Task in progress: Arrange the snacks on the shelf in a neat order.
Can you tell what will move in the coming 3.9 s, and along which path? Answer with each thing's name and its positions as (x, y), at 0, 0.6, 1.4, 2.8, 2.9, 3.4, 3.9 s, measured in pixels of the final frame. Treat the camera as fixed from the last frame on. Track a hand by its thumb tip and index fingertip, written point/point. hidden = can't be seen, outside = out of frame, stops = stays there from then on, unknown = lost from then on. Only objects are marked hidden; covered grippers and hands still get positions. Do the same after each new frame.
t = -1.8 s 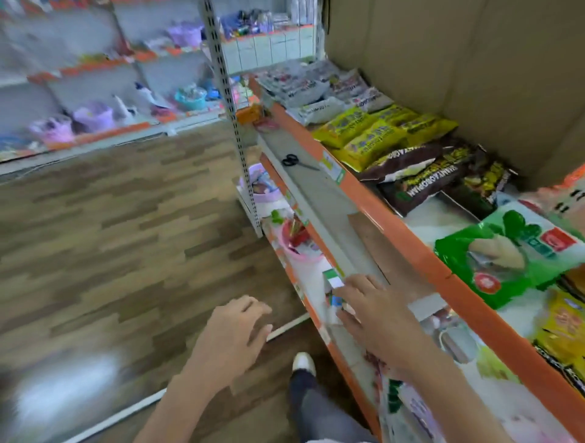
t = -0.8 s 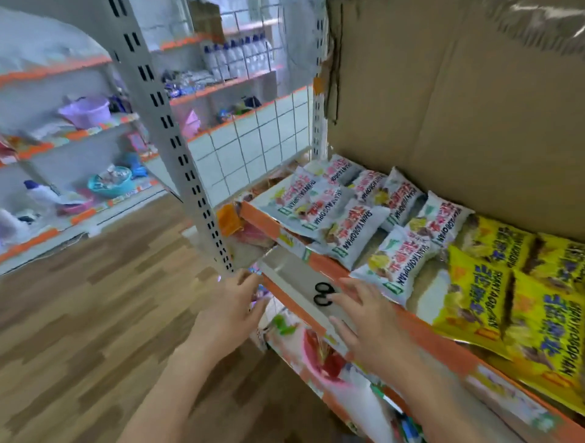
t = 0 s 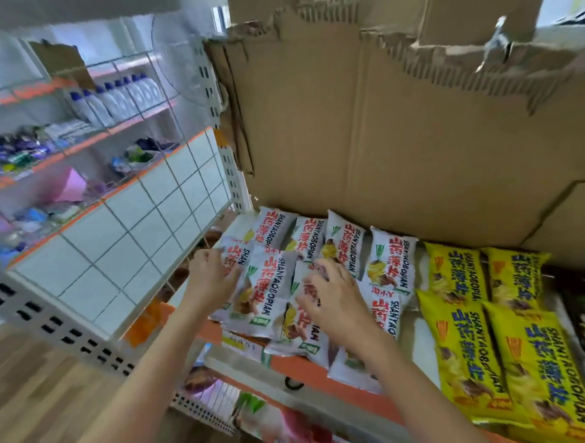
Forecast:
white yam chip bag: (271, 228) (273, 226) (253, 208) (254, 228) stops
white yam chip bag: (306, 238) (307, 235) (289, 221) (291, 236) stops
white yam chip bag: (230, 269) (230, 269) (230, 269) (217, 280) (220, 281) (204, 290) (219, 281)
white yam chip bag: (262, 290) (262, 290) (262, 290) (262, 290) (257, 299) (250, 297) (262, 288)
left hand: (241, 265)/(224, 249) (281, 224)/(260, 206) (261, 209)/(252, 185) (243, 277)/(228, 250) (245, 289)/(230, 251) (214, 281)/(217, 253) (233, 271)/(229, 239)
right hand: (297, 289)/(302, 279) (301, 240)/(316, 231) (286, 213)/(303, 188) (272, 292)/(288, 274) (243, 288)/(276, 272) (243, 281)/(258, 266) (247, 280)/(257, 261)

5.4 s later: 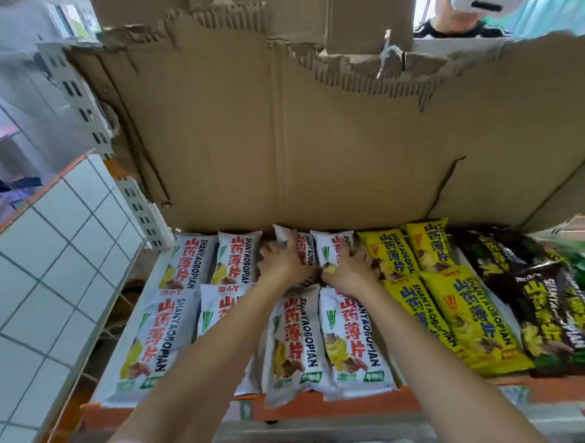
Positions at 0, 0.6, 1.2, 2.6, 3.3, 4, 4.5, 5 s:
white yam chip bag: (296, 254) (277, 259) stops
white yam chip bag: (333, 256) (317, 259) (320, 259) stops
white yam chip bag: (295, 343) (295, 343) (295, 343) (278, 332) (273, 334) stops
white yam chip bag: (354, 340) (354, 340) (354, 340) (334, 336) (339, 338) stops
yellow yam chip bag: (388, 253) (388, 253) (388, 253) (388, 253) (388, 253) (372, 238) (367, 250) (370, 256)
yellow yam chip bag: (430, 245) (430, 245) (430, 245) (430, 245) (430, 245) (415, 235) (405, 247) (410, 251)
yellow yam chip bag: (422, 315) (422, 315) (422, 315) (422, 315) (422, 315) (422, 315) (422, 315) (406, 317)
yellow yam chip bag: (475, 315) (475, 315) (475, 315) (475, 315) (475, 315) (475, 315) (475, 315) (458, 314)
left hand: (320, 264)/(288, 227) (293, 255)/(270, 227) (300, 257)/(277, 232) (308, 333)/(284, 303) (404, 271)/(379, 248) (390, 253)/(365, 222) (393, 259)/(366, 229) (462, 338)/(424, 308)
right hand: (320, 271)/(342, 237) (314, 255)/(325, 225) (303, 261)/(306, 237) (316, 332)/(319, 291) (443, 272)/(446, 253) (410, 248)/(421, 210) (401, 240)/(403, 226) (449, 326)/(455, 274)

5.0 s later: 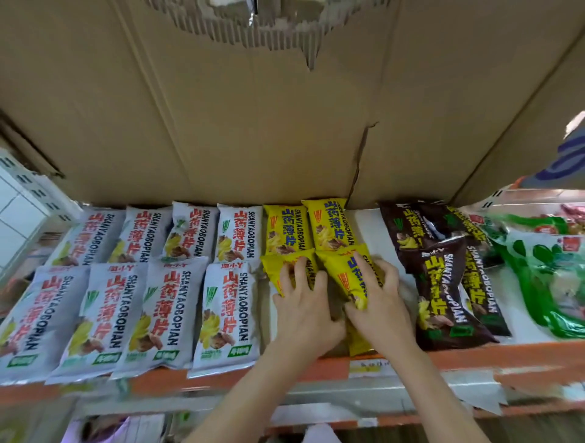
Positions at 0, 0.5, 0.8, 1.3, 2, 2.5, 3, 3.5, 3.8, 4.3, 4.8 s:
yellow yam chip bag: (297, 294) (291, 308) stops
yellow yam chip bag: (355, 290) (340, 306) (347, 307) stops
brown yam chip bag: (409, 228) (409, 228) (409, 228) (408, 226) (385, 215) (374, 231) stops
brown yam chip bag: (457, 228) (457, 228) (457, 228) (450, 228) (439, 183) (417, 222) (423, 221) stops
brown yam chip bag: (443, 294) (443, 294) (443, 294) (443, 294) (443, 294) (443, 294) (442, 299) (412, 283) (403, 290) (405, 296) (410, 299)
left hand: (342, 315)/(323, 285) (322, 305)/(305, 265) (329, 298)/(306, 255) (417, 222)/(383, 203) (382, 222)/(369, 186) (406, 240)/(378, 205) (486, 306)/(444, 252) (437, 286)/(407, 243) (442, 305)/(406, 275) (447, 316)/(414, 287) (444, 293)/(418, 278)
right hand: (344, 303)/(356, 250) (323, 295)/(338, 256) (329, 284)/(333, 258) (461, 229)/(463, 213) (437, 190)/(454, 150) (407, 222)/(421, 197) (451, 282)/(456, 242) (467, 295)/(479, 244) (454, 290)/(453, 252) (466, 296)/(457, 262) (498, 322)/(478, 283)

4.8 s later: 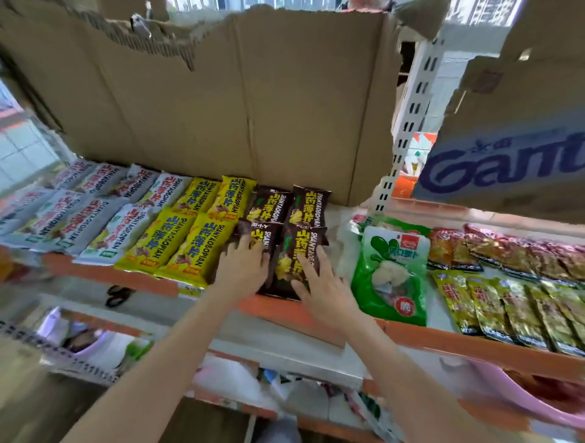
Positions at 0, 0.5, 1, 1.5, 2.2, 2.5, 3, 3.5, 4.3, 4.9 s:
brown yam chip bag: (295, 260) (307, 255) stops
green radish snack pouch: (391, 226) (391, 226) (391, 224) (387, 226) (358, 209) (342, 218) (360, 263) (364, 261) (418, 251) (427, 265)
green radish snack pouch: (393, 274) (393, 274) (388, 279) (391, 279) (391, 279) (421, 266) (446, 276) (423, 291) (429, 294) (429, 294)
left hand: (267, 252)/(259, 240) (319, 239)/(318, 219) (374, 232)/(373, 232) (379, 224)/(372, 214) (347, 213)/(337, 210) (330, 216)/(323, 207) (346, 264)/(345, 250) (349, 270)/(344, 247) (367, 222)/(371, 212) (390, 221)/(379, 227)
right hand: (291, 278)/(298, 250) (404, 270)/(425, 258) (416, 276)/(419, 275) (405, 250)/(414, 250) (403, 278)/(414, 274) (437, 253)/(437, 253) (470, 263)/(466, 255) (430, 281)/(435, 272) (410, 257)/(417, 249) (430, 264)/(432, 259)

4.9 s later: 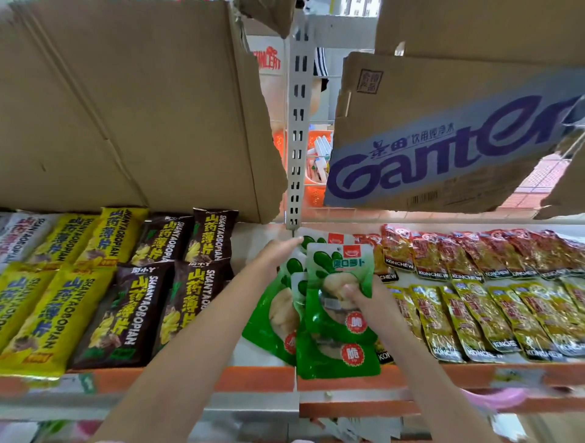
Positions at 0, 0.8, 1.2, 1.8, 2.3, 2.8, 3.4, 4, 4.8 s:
green radish snack pouch: (338, 290) (335, 257) (327, 243) (316, 247) stops
green radish snack pouch: (335, 343) (335, 343) (335, 343) (335, 343) (328, 328) (318, 326) (337, 327) (329, 304) (326, 318)
green radish snack pouch: (279, 315) (279, 315) (279, 315) (278, 318) (277, 321) (267, 319) (249, 314) (262, 292) (265, 318)
green radish snack pouch: (315, 245) (263, 252) (265, 251) (262, 246) stops
left hand: (303, 239)/(295, 244) (249, 244)/(250, 237) (245, 238)/(251, 233) (278, 295)/(260, 274) (291, 300)/(266, 294) (280, 312)/(258, 291) (248, 308)/(242, 283) (277, 295)/(269, 255) (290, 268)/(280, 239)
right hand: (344, 285)/(348, 277) (336, 253)/(344, 243) (332, 242)/(331, 234) (335, 276)/(346, 274) (321, 325)/(347, 301) (332, 324)/(345, 299) (356, 336)/(348, 299) (344, 298)/(342, 272) (299, 280)/(302, 255)

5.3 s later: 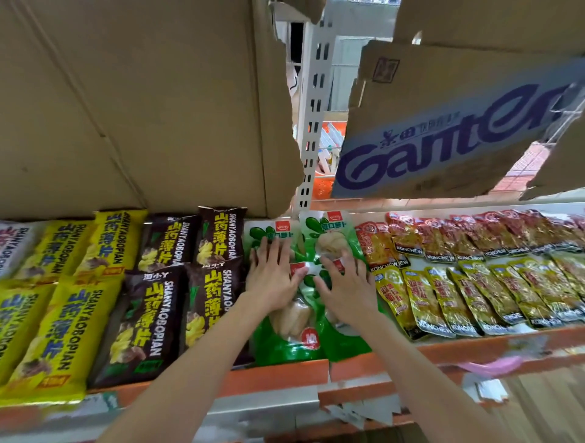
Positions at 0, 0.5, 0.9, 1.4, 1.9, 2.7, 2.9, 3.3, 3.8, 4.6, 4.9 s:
small red Konchew packet: (386, 244) (386, 244) (386, 244) (386, 244) (386, 244) (386, 244) (396, 245) (395, 245) (416, 226) (399, 244) (399, 244)
small red Konchew packet: (405, 235) (405, 235) (405, 235) (405, 235) (405, 235) (461, 231) (476, 233) (476, 233) (476, 233) (461, 235) (455, 237)
left hand: (305, 263)/(286, 233) (322, 267)/(323, 248) (337, 258)/(328, 244) (420, 294)/(394, 278) (409, 253)/(385, 228) (388, 251)/(367, 226) (401, 252)/(369, 226) (400, 252)/(374, 227) (396, 251)/(372, 228) (389, 239)/(368, 225) (410, 249)/(386, 226)
right hand: (316, 275)/(323, 252) (315, 295)/(324, 282) (374, 275)/(369, 261) (454, 289)/(428, 263) (430, 253)/(421, 233) (389, 239)/(397, 247) (403, 240)/(403, 237) (405, 241)/(404, 235) (423, 223)/(423, 230) (428, 230)/(428, 224) (425, 241)/(427, 231)

